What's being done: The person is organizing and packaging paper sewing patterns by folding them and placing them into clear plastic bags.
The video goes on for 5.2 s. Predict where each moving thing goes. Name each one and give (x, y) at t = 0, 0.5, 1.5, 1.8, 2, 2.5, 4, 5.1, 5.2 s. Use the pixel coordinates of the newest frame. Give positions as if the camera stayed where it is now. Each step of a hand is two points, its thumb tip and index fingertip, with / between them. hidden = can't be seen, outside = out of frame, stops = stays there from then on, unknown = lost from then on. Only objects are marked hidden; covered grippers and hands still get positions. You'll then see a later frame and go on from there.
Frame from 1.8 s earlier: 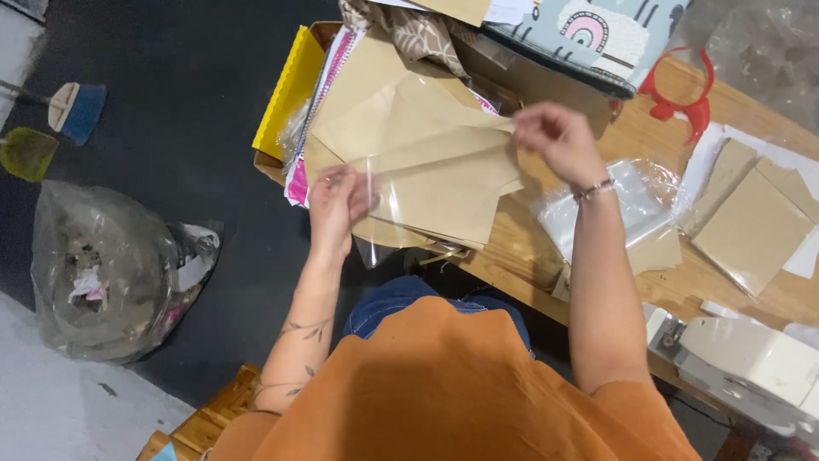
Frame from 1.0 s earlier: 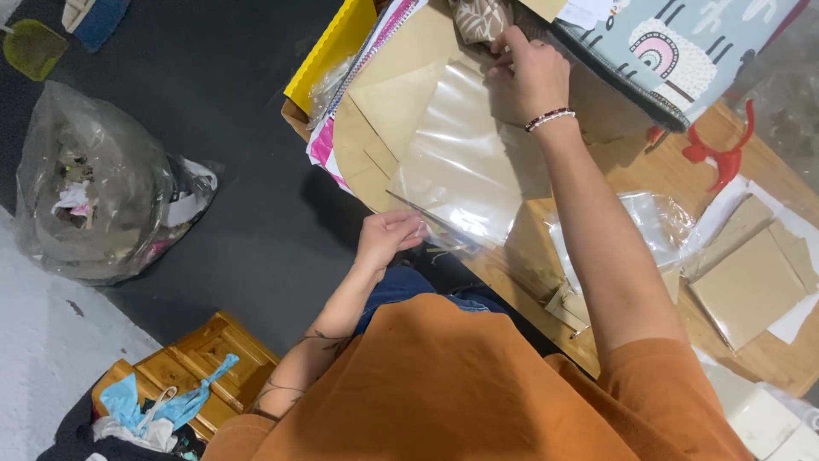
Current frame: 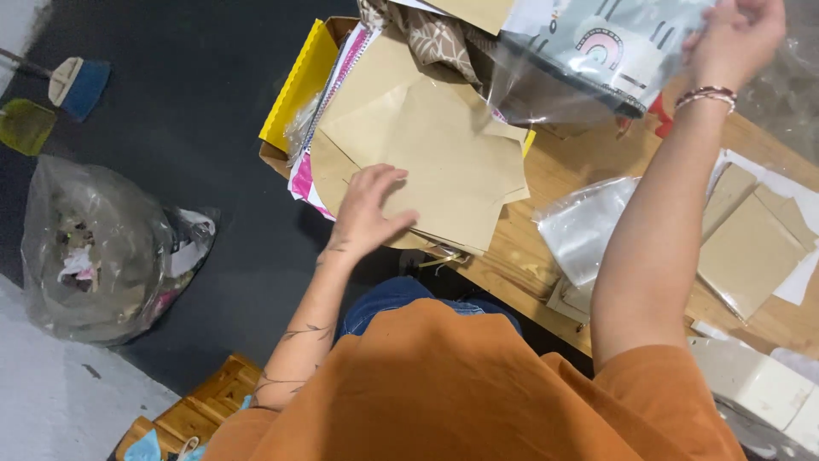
clear plastic bag: (589, 64) (654, 73) hidden hidden hidden hidden hidden hidden hidden
brown paper sewing pattern: (454, 166) (451, 169) (459, 145) (468, 151) (471, 154) (460, 211) (477, 212) (464, 221) (462, 226)
left hand: (415, 214)/(407, 175) (421, 223)/(419, 201) (399, 108)/(398, 73) (422, 121)/(424, 74) (424, 138)/(432, 89) (416, 137)/(438, 129) (460, 175)/(467, 160) (450, 174)/(459, 164) (450, 172)/(457, 164)
right hand: (724, 9)/(731, 2) (740, 55)/(782, 38) (514, 139)/(513, 114) (525, 155)/(532, 121) (524, 155)/(532, 126) (519, 167)/(519, 160) (490, 175)/(503, 151) (501, 153)/(503, 142) (506, 151)/(506, 144)

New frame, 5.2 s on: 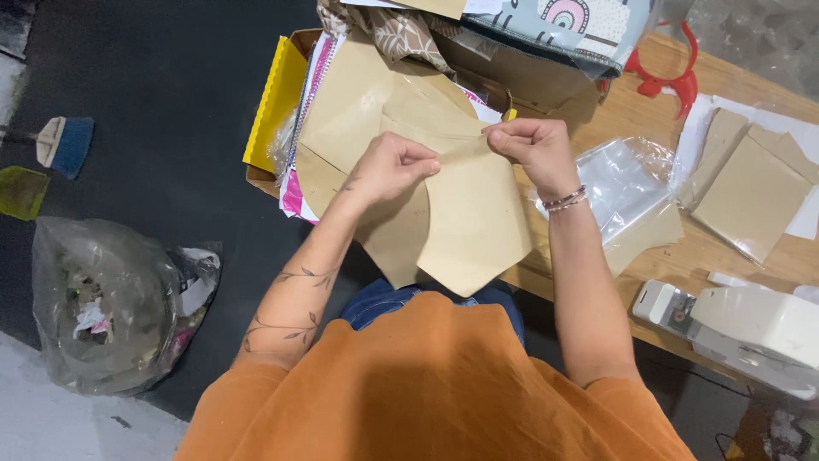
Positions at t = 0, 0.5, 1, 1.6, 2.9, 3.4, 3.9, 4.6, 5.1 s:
brown paper sewing pattern: (458, 215) (449, 212) (437, 215) (417, 147) (450, 205) (492, 174) (508, 177) (511, 178) (515, 95)
left hand: (436, 163)/(443, 155) (473, 135)/(478, 140) (482, 135)/(473, 153) (415, 41)/(407, 58) (428, 155)/(421, 130) (463, 137)/(462, 118) (462, 155)/(477, 146) (469, 142)/(483, 149) (327, 80)/(430, 60)
right hand: (489, 133)/(488, 126) (481, 137)/(498, 120) (471, 156)/(486, 124) (509, 221)/(522, 190) (487, 223)/(486, 229) (520, 205)/(514, 177) (543, 188)/(541, 174) (533, 206)/(608, 169) (592, 127)/(622, 95)

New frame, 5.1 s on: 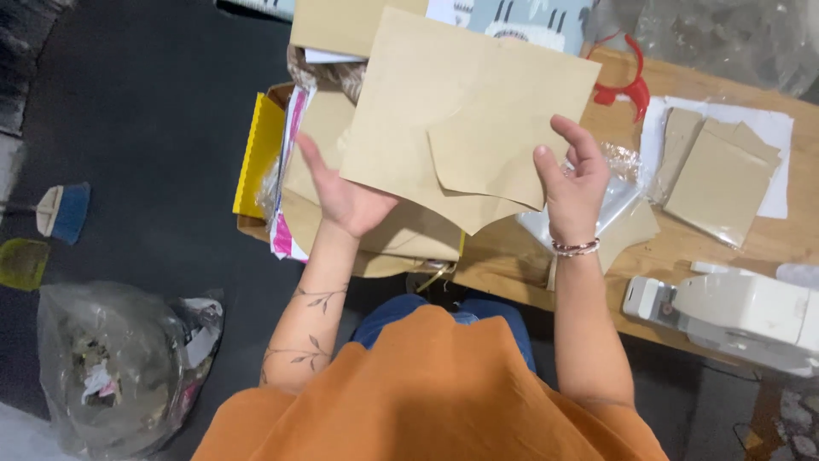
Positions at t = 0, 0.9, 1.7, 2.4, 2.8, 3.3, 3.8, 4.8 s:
clear plastic bag: hidden (572, 47) (399, 188) (400, 200) (400, 200) (534, 168) (517, 188) hidden
brown paper sewing pattern: (471, 125) (391, 187) (389, 186) (389, 186) (389, 186) (389, 186) (385, 191) (416, 178)
left hand: (297, 136)/(388, 106) (354, 201)/(309, 183) (363, 251)/(306, 218) (365, 265)/(344, 248) (367, 265)/(346, 248) (366, 207)/(359, 200) (434, 224)/(406, 196) (354, 200)/(345, 172)
right hand: (541, 147)/(562, 117) (572, 81)/(606, 66) (474, 164)/(470, 143) (471, 171)/(466, 153) (479, 173)/(472, 152) (561, 168)/(566, 148) (426, 177)/(433, 152) (474, 170)/(468, 168)

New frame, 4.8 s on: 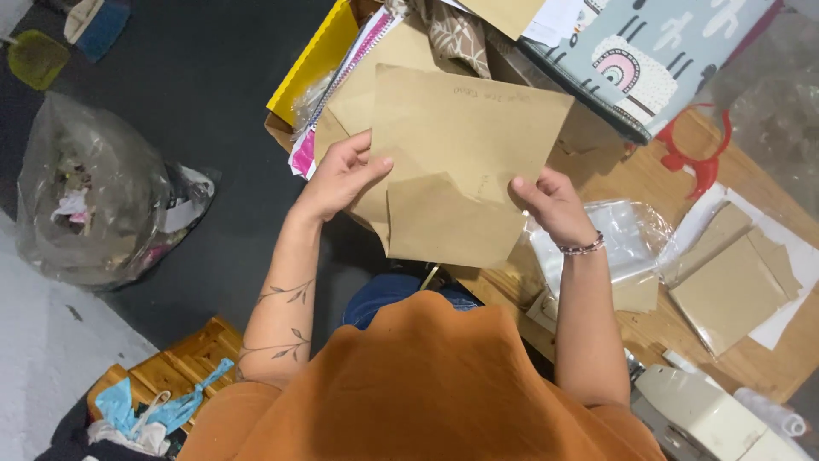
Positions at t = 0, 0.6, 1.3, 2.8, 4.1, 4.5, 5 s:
brown paper sewing pattern: (461, 164) (454, 216) (433, 194) (467, 224) (461, 216) (456, 221) (498, 242)
left hand: (393, 159)/(396, 127) (402, 169)/(418, 168) (449, 181)/(459, 171) (470, 174)/(465, 164) (470, 174)/(474, 171) (472, 165)/(459, 175) (530, 243)/(565, 205)
right hand: (519, 181)/(514, 177) (511, 203)/(511, 200) (507, 203)/(512, 187) (505, 203)/(523, 182) (501, 193)/(509, 187) (494, 206)/(506, 194) (548, 252)/(558, 254)

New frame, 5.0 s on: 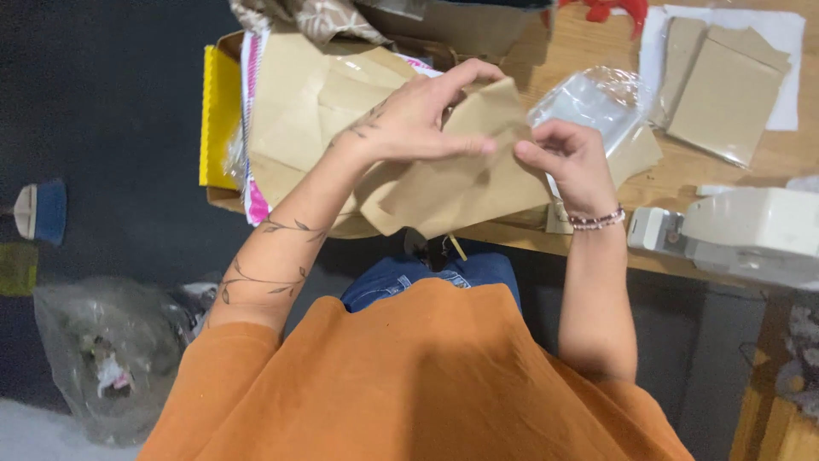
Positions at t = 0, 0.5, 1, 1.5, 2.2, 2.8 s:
brown paper sewing pattern: (461, 169) (516, 195) (528, 190) (514, 209) stops
left hand: (484, 147)/(496, 92) (544, 200)/(560, 189) (563, 207)/(569, 174) (542, 211)/(528, 173) (543, 220)/(537, 182) (540, 220)/(539, 185)
right hand: (515, 152)/(526, 148) (554, 212)/(565, 212) (566, 197)/(576, 196) (548, 215)/(556, 217) (558, 195)/(560, 199) (548, 193)/(559, 188)

